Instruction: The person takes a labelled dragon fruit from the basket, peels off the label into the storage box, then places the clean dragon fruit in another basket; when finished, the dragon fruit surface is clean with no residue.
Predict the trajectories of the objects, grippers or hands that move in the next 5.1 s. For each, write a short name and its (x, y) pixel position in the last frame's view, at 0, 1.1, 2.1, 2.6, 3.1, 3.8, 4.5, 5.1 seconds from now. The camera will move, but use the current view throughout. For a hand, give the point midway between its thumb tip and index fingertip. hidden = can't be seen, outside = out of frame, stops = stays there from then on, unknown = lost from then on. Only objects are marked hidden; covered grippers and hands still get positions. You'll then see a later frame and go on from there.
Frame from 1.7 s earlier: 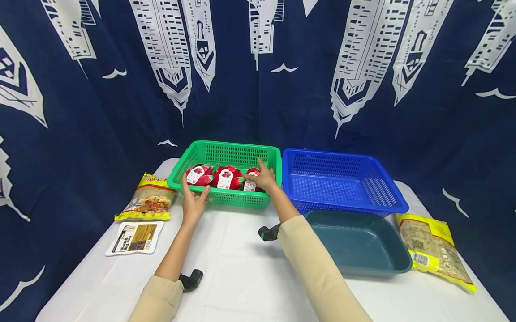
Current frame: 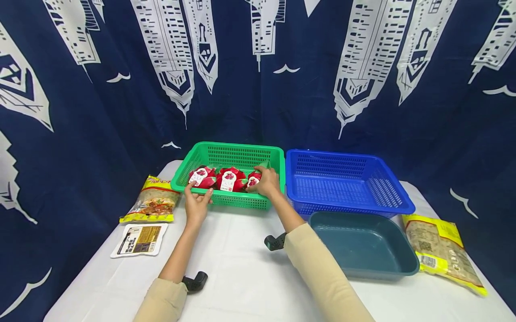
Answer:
red dragon fruit: (256, 181) (259, 204) (255, 250) (252, 239) stops
white fruit label: (253, 182) (259, 217) (259, 261) (267, 242) (267, 241) (265, 239) stops
left hand: (209, 185) (208, 184) (208, 184) (208, 184) (229, 197) (264, 236) stops
right hand: (256, 178) (258, 203) (260, 247) (274, 238) (273, 237) (272, 236) (277, 234) (280, 234)

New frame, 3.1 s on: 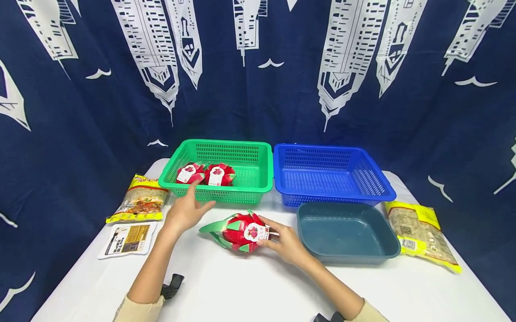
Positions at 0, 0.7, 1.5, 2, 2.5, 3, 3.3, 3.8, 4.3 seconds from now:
white fruit label: (256, 233) (254, 231) (251, 229) (253, 230) (251, 230) (305, 214) (327, 227) (320, 234) (319, 232)
left hand: (218, 192) (253, 228) stops
right hand: (263, 229) (261, 228) (266, 225) (269, 226) (269, 229) (322, 209) (338, 216) (328, 225) (323, 232)

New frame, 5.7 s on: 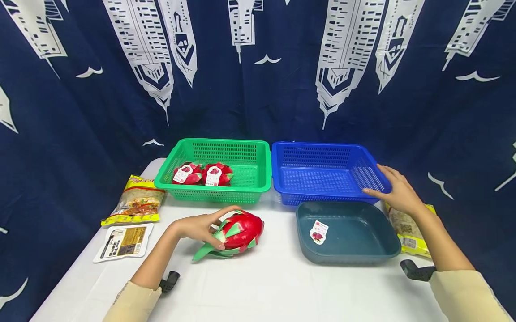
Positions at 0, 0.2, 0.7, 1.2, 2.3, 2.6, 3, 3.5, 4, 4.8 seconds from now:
red dragon fruit: (239, 233) (239, 232) (284, 171) (323, 135) (326, 173) (335, 174) stops
left hand: (239, 227) (238, 229) (277, 169) (324, 137) (328, 170) (336, 172) (335, 170) (276, 143) (178, 169) (183, 182)
right hand: (378, 178) (380, 181) (381, 183) (381, 183) (383, 184) (383, 184) (382, 184) (378, 184) (297, 134) (217, 164)

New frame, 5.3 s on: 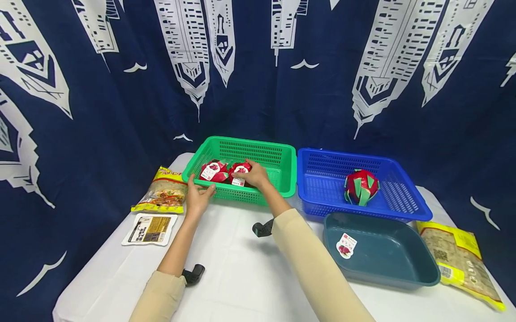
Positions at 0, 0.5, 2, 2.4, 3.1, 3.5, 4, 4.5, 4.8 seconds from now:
red dragon fruit: (241, 174) (257, 159) (269, 240) (265, 235) (270, 232) (269, 230) (277, 225) stops
white fruit label: (239, 175) (256, 166) (283, 243) (280, 240) (280, 233) (280, 232) (286, 228) (288, 230) (289, 232)
left hand: (209, 179) (209, 179) (211, 180) (211, 179) (280, 230) (282, 230) (288, 225) stops
right hand: (245, 165) (262, 152) (286, 235) (286, 234) (287, 231) (294, 226) (302, 221) (307, 225) (310, 233)

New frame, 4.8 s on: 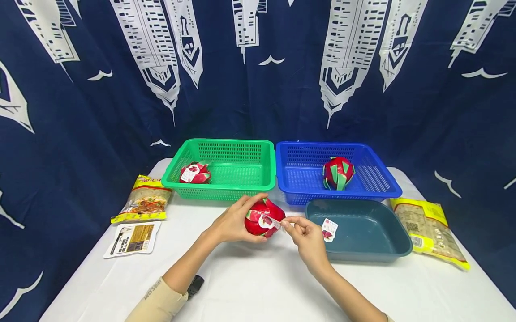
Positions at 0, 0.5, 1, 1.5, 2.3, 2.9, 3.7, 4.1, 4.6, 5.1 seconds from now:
red dragon fruit: (263, 218) (258, 222) (258, 223) (257, 222) (252, 226) (275, 203) (314, 148) (312, 166) (311, 168) (308, 170)
white fruit label: (269, 222) (331, 225) (342, 235) stops
left hand: (272, 217) (268, 220) (268, 222) (268, 221) (259, 223) (276, 201) (318, 147) (316, 162) (313, 163) (299, 150)
right hand: (290, 221) (343, 209) (346, 224) (344, 228) (348, 224) (389, 177) (387, 182) stops

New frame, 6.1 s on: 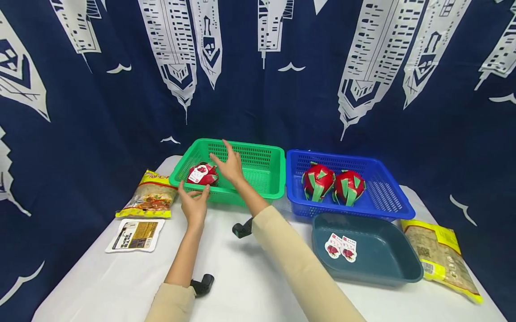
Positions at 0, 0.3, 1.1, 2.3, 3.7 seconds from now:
red dragon fruit: (202, 174) (202, 175) (208, 176) (235, 169) (263, 265)
right hand: (223, 146) (210, 159) (215, 165) (239, 156) (265, 252)

